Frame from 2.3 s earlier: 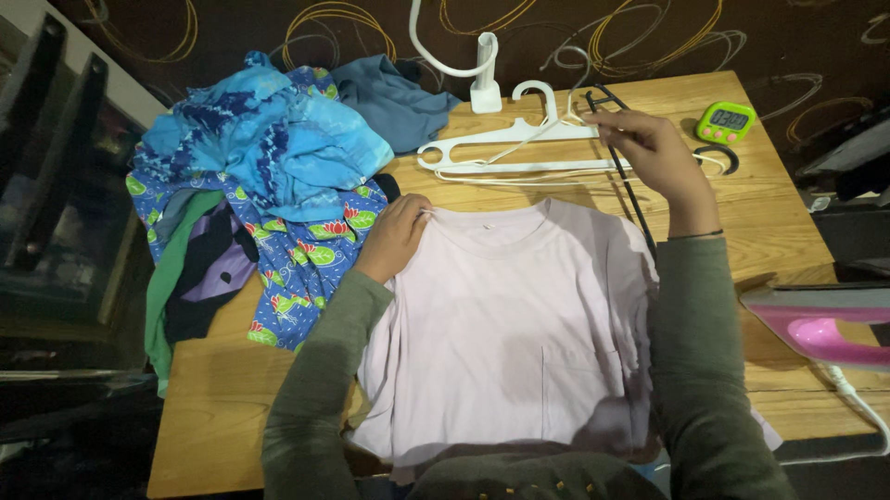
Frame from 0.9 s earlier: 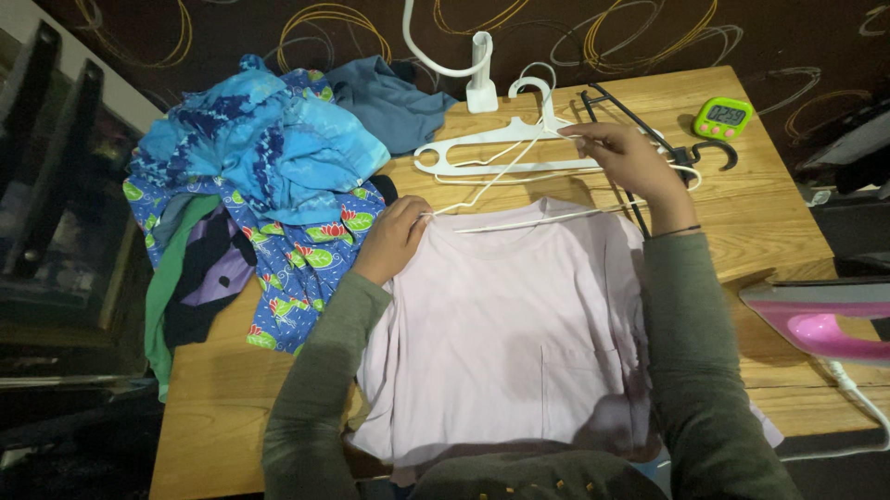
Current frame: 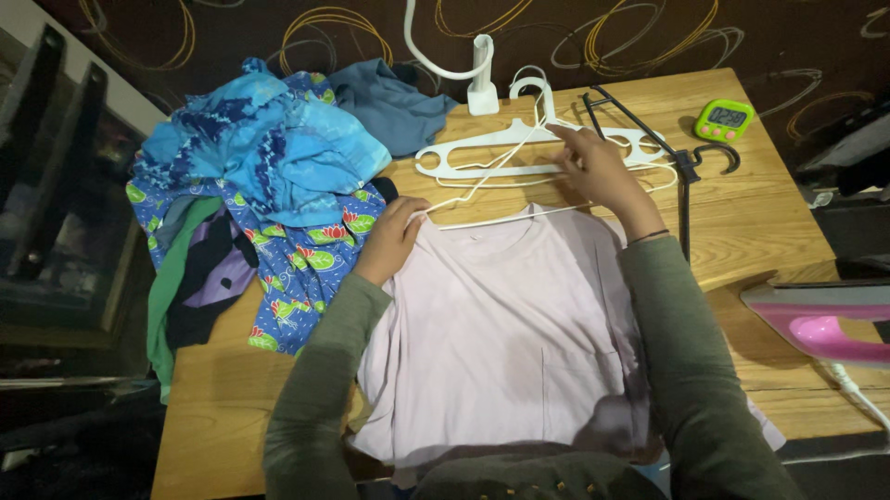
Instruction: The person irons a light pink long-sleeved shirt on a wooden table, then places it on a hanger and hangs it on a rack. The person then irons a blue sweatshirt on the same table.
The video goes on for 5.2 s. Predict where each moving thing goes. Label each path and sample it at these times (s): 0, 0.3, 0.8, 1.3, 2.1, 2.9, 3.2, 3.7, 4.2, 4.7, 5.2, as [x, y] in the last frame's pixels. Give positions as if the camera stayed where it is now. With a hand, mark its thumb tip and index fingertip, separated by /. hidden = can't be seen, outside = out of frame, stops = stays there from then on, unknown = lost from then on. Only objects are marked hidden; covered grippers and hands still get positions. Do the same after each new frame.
thin white wire hanger: [545, 175] [540, 181] [544, 168] [532, 171] [494, 187] [520, 180] [511, 174] [536, 151] [505, 168] [500, 173] [477, 186]
left hand: [423, 218]/[426, 207] [415, 211]/[417, 201] [417, 210]/[415, 202] [412, 204]/[409, 195] [416, 200]/[415, 197] [407, 208]/[412, 206] [415, 226]/[413, 212] [415, 217]/[397, 204] [411, 215]/[402, 205] [430, 208]/[417, 204] [421, 210]/[410, 189]
right hand: [549, 164]/[552, 128] [543, 227]/[546, 135] [548, 209]/[535, 135] [529, 214]/[518, 140] [508, 229]/[485, 161] [539, 221]/[514, 151] [520, 222]/[498, 154] [539, 204]/[522, 129] [513, 219]/[491, 155] [519, 219]/[494, 156] [486, 228]/[464, 179]

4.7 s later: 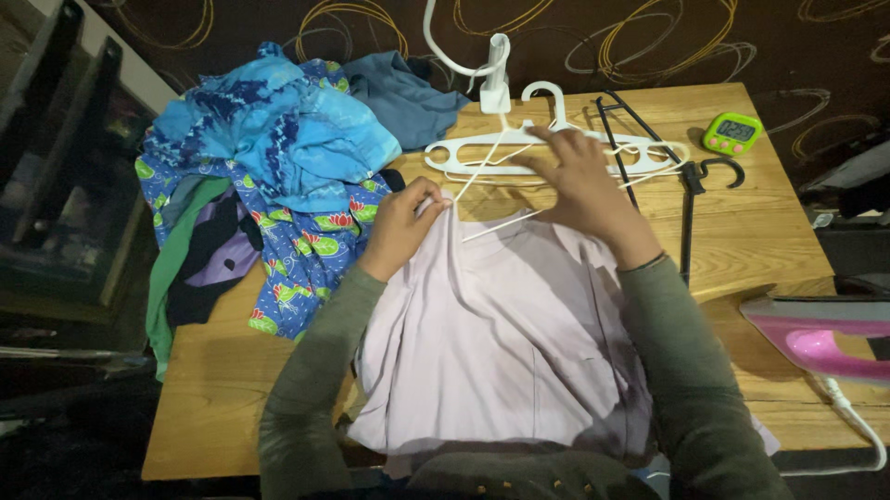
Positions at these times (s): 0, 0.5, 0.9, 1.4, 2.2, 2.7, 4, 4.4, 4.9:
light pink long-sleeved shirt: [501, 339] [495, 339] [492, 337] [502, 332] [516, 328] [511, 324] [506, 354] [511, 345] [504, 343]
thin white wire hanger: [517, 175] [493, 186] [460, 176] [453, 175] [472, 210] [467, 208] [487, 256] [479, 237] [470, 217]
left hand: [445, 205]/[432, 200] [436, 206]/[427, 184] [409, 189]/[404, 169] [413, 185]/[405, 184] [425, 223]/[437, 223] [420, 216]/[436, 219] [443, 255]/[456, 256] [442, 238]/[459, 238] [429, 212]/[442, 210]
right hand: [533, 221]/[513, 158] [499, 228]/[481, 178] [475, 255]/[461, 241] [535, 247]/[550, 232] [610, 205]/[619, 193] [620, 210]/[633, 194] [569, 278]/[533, 251] [550, 239]/[537, 200] [555, 220]/[550, 180]

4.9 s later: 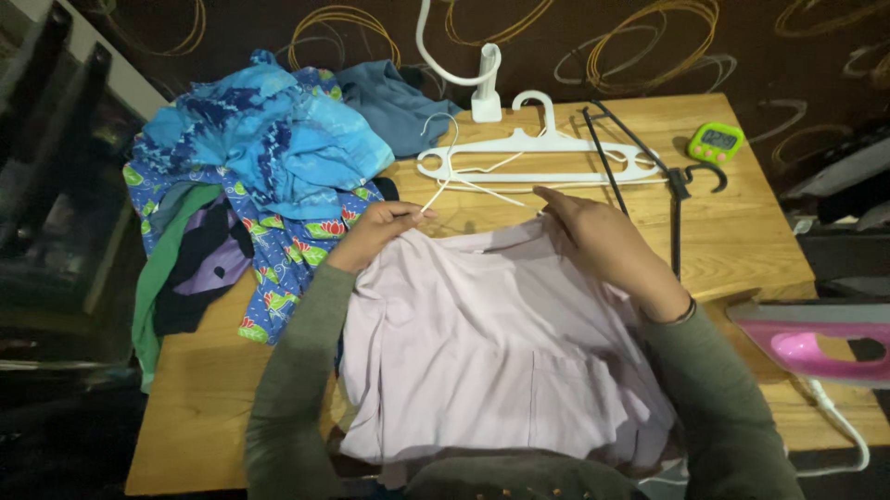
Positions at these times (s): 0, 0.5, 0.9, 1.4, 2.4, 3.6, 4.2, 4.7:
thin white wire hanger: [462, 222] [467, 219] [474, 224] [474, 225] [483, 234] [478, 224] [483, 221] [514, 199]
left hand: [421, 218]/[434, 216] [430, 213]/[442, 210] [431, 228]/[443, 223] [435, 228]/[448, 226] [437, 233]/[448, 227] [439, 224]/[452, 219] [427, 229]/[432, 197] [374, 259]/[381, 244]
right hand: [546, 225]/[540, 186] [538, 224]/[539, 172] [566, 231]/[560, 193] [539, 247]/[534, 218] [568, 232]/[574, 217] [570, 235]/[581, 222] [575, 222]/[570, 208] [601, 199]/[609, 190]

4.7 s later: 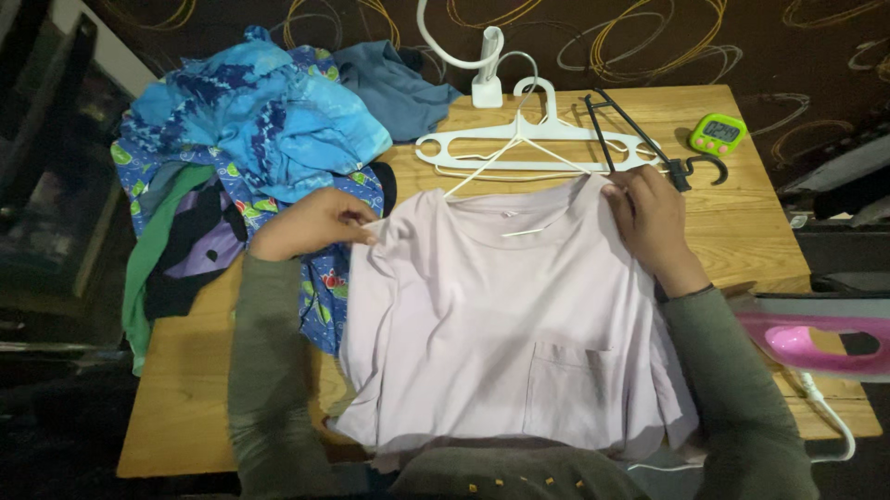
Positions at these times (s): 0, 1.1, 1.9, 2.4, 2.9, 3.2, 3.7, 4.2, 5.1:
thin white wire hanger: [517, 186] [531, 173] [510, 196] [499, 180] [498, 178] [505, 174] [513, 174] [520, 164] [510, 165]
left hand: [373, 242]/[380, 228] [405, 196]/[416, 178] [429, 207]/[429, 199] [420, 183]/[414, 162] [414, 188]/[408, 164] [412, 188]/[401, 167] [434, 203]/[417, 160] [423, 192]/[410, 169] [416, 181]/[400, 159]
right hand: [605, 190]/[613, 181] [612, 190]/[619, 181] [602, 197]/[598, 196] [594, 204]/[605, 190] [608, 193]/[613, 182] [615, 192]/[625, 186] [632, 184]/[646, 179] [630, 182]/[650, 174] [615, 185]/[621, 166]

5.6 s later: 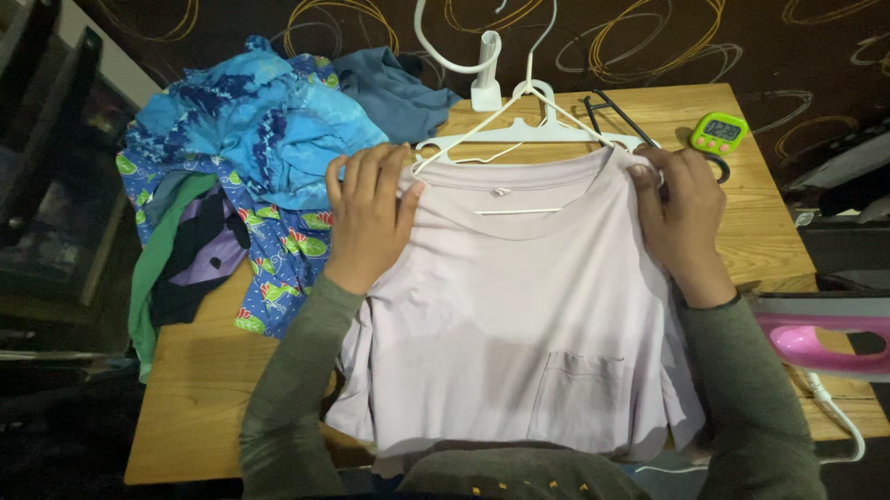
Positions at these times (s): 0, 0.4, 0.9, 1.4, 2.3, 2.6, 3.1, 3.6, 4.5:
light pink long-sleeved shirt: [517, 306] [517, 305] [503, 293] [502, 296] [513, 316] [509, 326] [502, 352] [499, 342] [489, 338]
thin white wire hanger: [524, 156] [525, 152] [496, 137] [500, 135] [508, 165] [507, 179] [498, 223] [488, 227] [478, 226]
left hand: [419, 188]/[402, 147] [412, 182]/[402, 161] [407, 154]/[392, 153] [417, 143]/[419, 134] [421, 228]/[395, 173] [422, 261]/[412, 182] [410, 286]/[407, 218] [410, 285]/[399, 233] [399, 288]/[386, 242]
right hand: [635, 168]/[642, 160] [632, 165]/[641, 156] [598, 147]/[609, 136] [590, 149]/[608, 141] [624, 168]/[650, 160] [627, 178]/[652, 172] [579, 272]/[611, 206] [570, 272]/[586, 221] [577, 275]/[595, 215]

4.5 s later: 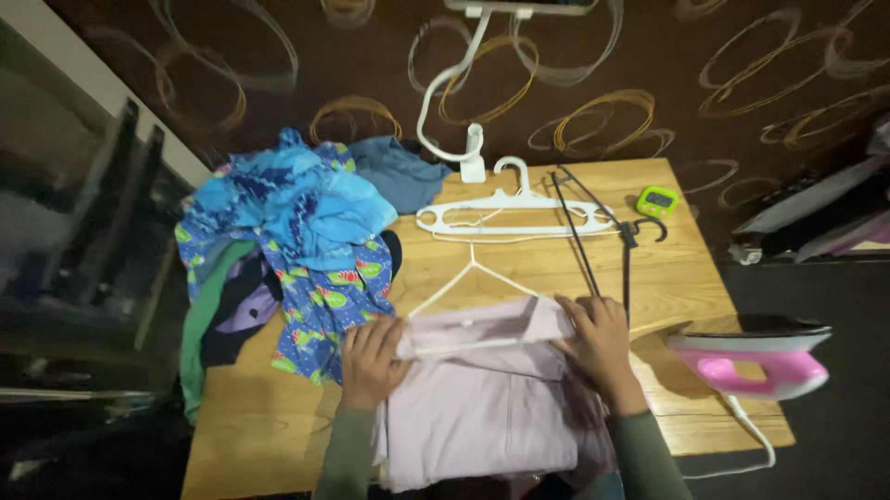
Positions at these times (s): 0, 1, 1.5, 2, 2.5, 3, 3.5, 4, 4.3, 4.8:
light pink long-sleeved shirt: [484, 396] [547, 492] outside outside outside outside outside outside outside outside
thin white wire hanger: [473, 306] [539, 443] outside outside outside outside outside outside outside outside
left hand: [411, 355]/[402, 319] outside/[423, 481] outside outside outside outside outside outside outside outside
right hand: [550, 343]/[560, 298] [649, 474]/[679, 411] outside outside outside outside outside outside outside outside

